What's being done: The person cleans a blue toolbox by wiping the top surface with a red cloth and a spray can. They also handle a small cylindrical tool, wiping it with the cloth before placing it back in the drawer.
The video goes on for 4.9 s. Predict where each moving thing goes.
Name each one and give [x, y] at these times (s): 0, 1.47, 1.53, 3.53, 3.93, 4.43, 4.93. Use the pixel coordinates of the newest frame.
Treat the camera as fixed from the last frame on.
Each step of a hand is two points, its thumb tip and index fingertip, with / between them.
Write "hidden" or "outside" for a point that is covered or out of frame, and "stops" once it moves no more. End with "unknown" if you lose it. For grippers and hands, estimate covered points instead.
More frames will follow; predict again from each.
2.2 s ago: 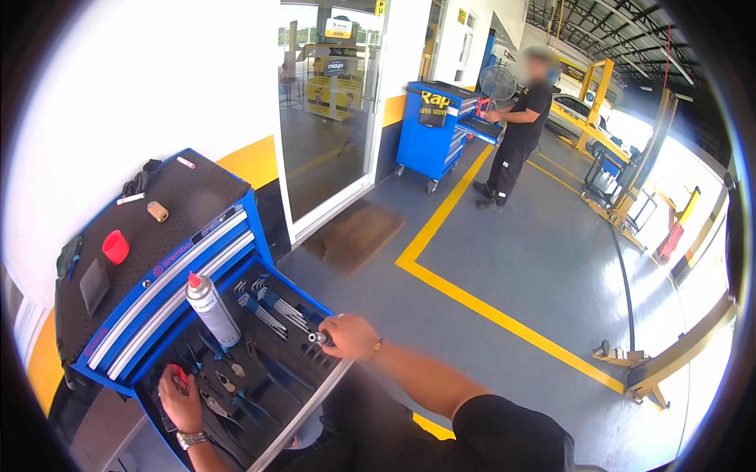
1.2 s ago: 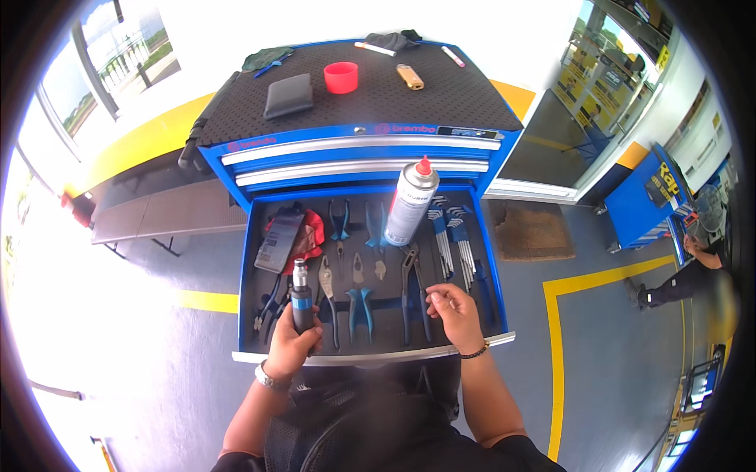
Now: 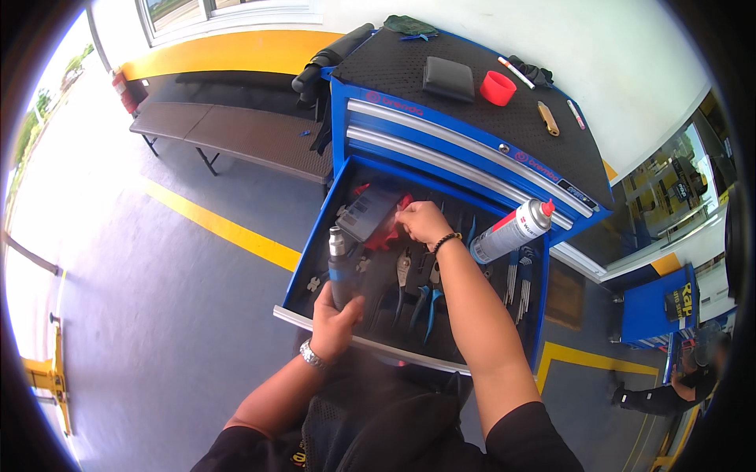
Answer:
black impact driver with blue band: [340, 271] [468, 306] [459, 294] [453, 372] [417, 361] [454, 375] [472, 339]
red and black cloth: [387, 227] [505, 309] [494, 303] [582, 378] [572, 389] [535, 370] [497, 347]
left hand: [361, 299]/[353, 290] [440, 385]/[434, 375] [447, 367]/[438, 359] [438, 385]/[447, 367] [424, 373]/[425, 364] [426, 398]/[441, 371] [447, 374]/[457, 348]
right hand: [396, 210]/[402, 222] [488, 361]/[481, 313] [472, 355]/[473, 301] [581, 384]/[587, 356] [581, 417]/[558, 352] [527, 353]/[523, 337] [491, 343]/[487, 311]

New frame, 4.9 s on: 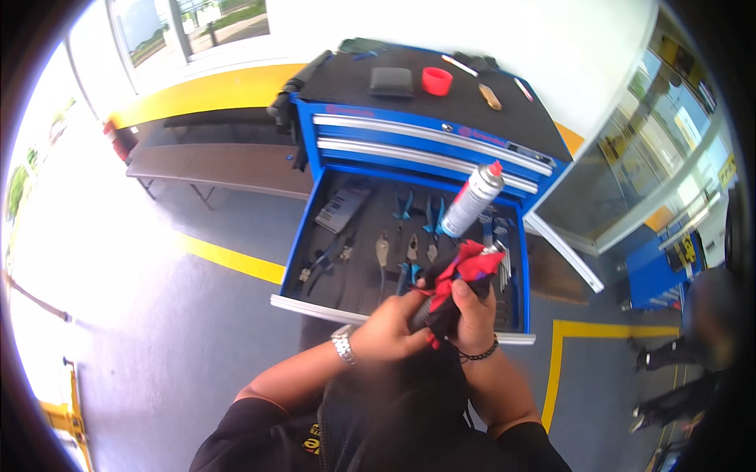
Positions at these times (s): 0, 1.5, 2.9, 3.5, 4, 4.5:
black impact driver with blue band: [446, 291] [440, 297] [499, 323] [504, 268] [456, 341] [454, 359]
red and black cloth: [461, 283] [438, 287] [495, 379] [506, 358] [459, 389] [470, 383]
left hand: [431, 331]/[437, 306] [435, 354]/[431, 276] [462, 343]/[520, 279] [512, 298]/[465, 305] [343, 140]/[526, 233] [328, 177]/[466, 307]
right hand: [460, 287]/[453, 261] [398, 304]/[421, 259] [481, 366]/[493, 290] [481, 332]/[507, 285] [457, 380]/[445, 328] [456, 384]/[453, 328]

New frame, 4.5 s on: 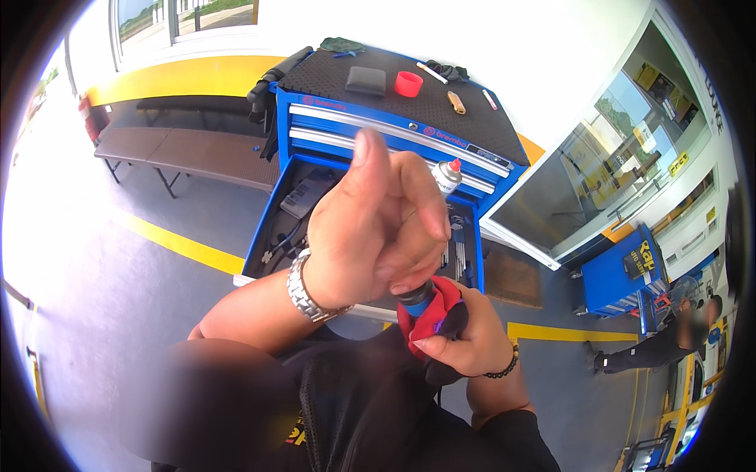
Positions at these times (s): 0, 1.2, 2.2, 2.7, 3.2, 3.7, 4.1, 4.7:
black impact driver with blue band: [417, 301] [397, 278] [362, 255] [447, 247] [462, 255] [445, 259] [443, 269] [451, 282]
red and black cloth: [433, 321] [412, 292] [428, 264] [462, 266] stops
left hand: [324, 123]/[428, 228] [369, 164]/[389, 231] [311, 183]/[327, 207] [392, 231]/[412, 220] [450, 320]/[434, 312] [446, 299]/[439, 304] [443, 294]/[436, 298] [438, 315]/[438, 308]
right hand: [418, 342]/[412, 290] [393, 321]/[392, 285] [408, 271]/[420, 250] [480, 242]/[477, 237] [534, 202]/[517, 192] [501, 171]/[484, 192] [500, 202]/[489, 214] [551, 229]/[516, 238]

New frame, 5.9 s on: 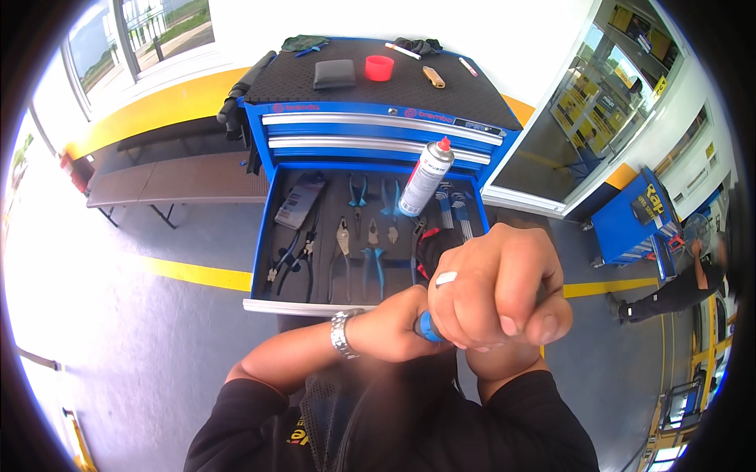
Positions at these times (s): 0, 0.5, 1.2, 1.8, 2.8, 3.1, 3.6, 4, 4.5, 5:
black impact driver with blue band: [442, 324] [450, 328] [474, 270] [480, 277] [469, 328] [471, 301] [448, 267] [485, 248] [439, 258] [422, 227]
left hand: [446, 344]/[451, 336] [445, 345]/[451, 327] [453, 320]/[431, 321] [468, 336]/[443, 340] [461, 346]/[460, 337] [458, 327]/[453, 312] [457, 301]/[443, 276] [440, 318]/[441, 279] [422, 219]/[457, 253] [406, 190]/[439, 175]
right hand: [549, 339]/[515, 324] [565, 358]/[533, 339] [565, 197]/[543, 215] [570, 201]/[553, 215] [551, 393]/[557, 359] [570, 328]/[558, 300] [519, 204]/[500, 224] [559, 158]/[539, 178] [504, 165]/[458, 163] [433, 325]/[406, 322]

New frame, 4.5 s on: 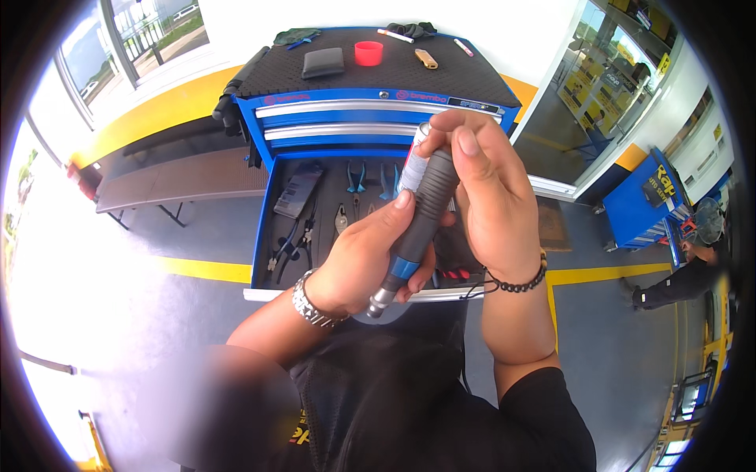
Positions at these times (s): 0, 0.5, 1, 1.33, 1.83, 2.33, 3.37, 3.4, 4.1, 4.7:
black impact driver with blue band: [417, 234] [395, 202] [381, 224] [404, 239] [397, 235] [394, 247] [397, 244] [399, 246] [396, 246] [484, 214]
left hand: [397, 193]/[442, 229] [370, 161]/[413, 145] [360, 142]/[411, 118] [405, 171]/[441, 142] [406, 174]/[425, 148] [434, 196]/[428, 178] [441, 180]/[437, 162] [442, 183]/[439, 163] [414, 154]/[434, 167] [430, 315]/[422, 228]
right hand: [478, 128]/[432, 132] [413, 307]/[390, 305] [408, 324]/[399, 341] [388, 335]/[391, 338] [378, 311]/[388, 321] [363, 316]/[375, 330] [374, 333]/[397, 332] [374, 333]/[399, 334] [434, 253]/[354, 313] [512, 234]/[449, 212]

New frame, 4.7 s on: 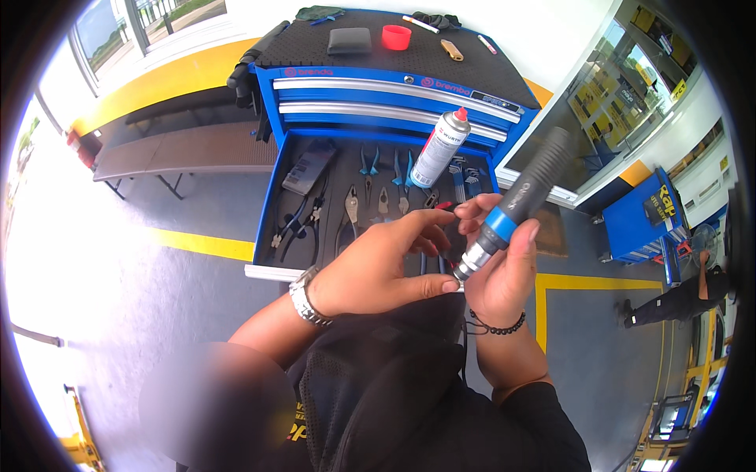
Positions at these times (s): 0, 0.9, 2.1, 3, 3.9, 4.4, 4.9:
black impact driver with blue band: [516, 206] [539, 262] [548, 248] [546, 326] [517, 273] [504, 255] [412, 219]
left hand: [454, 302]/[451, 214] [468, 277]/[480, 240] [481, 289]/[485, 256] [442, 380]/[452, 341] [488, 364]/[503, 308] [463, 311]/[469, 269] [404, 168]/[414, 163]
right hand: [541, 229]/[482, 200] [623, 265]/[601, 232] [621, 216]/[600, 218] [653, 280]/[629, 298] [534, 218]/[526, 229] [540, 227]/[517, 228] [411, 236]/[400, 217]

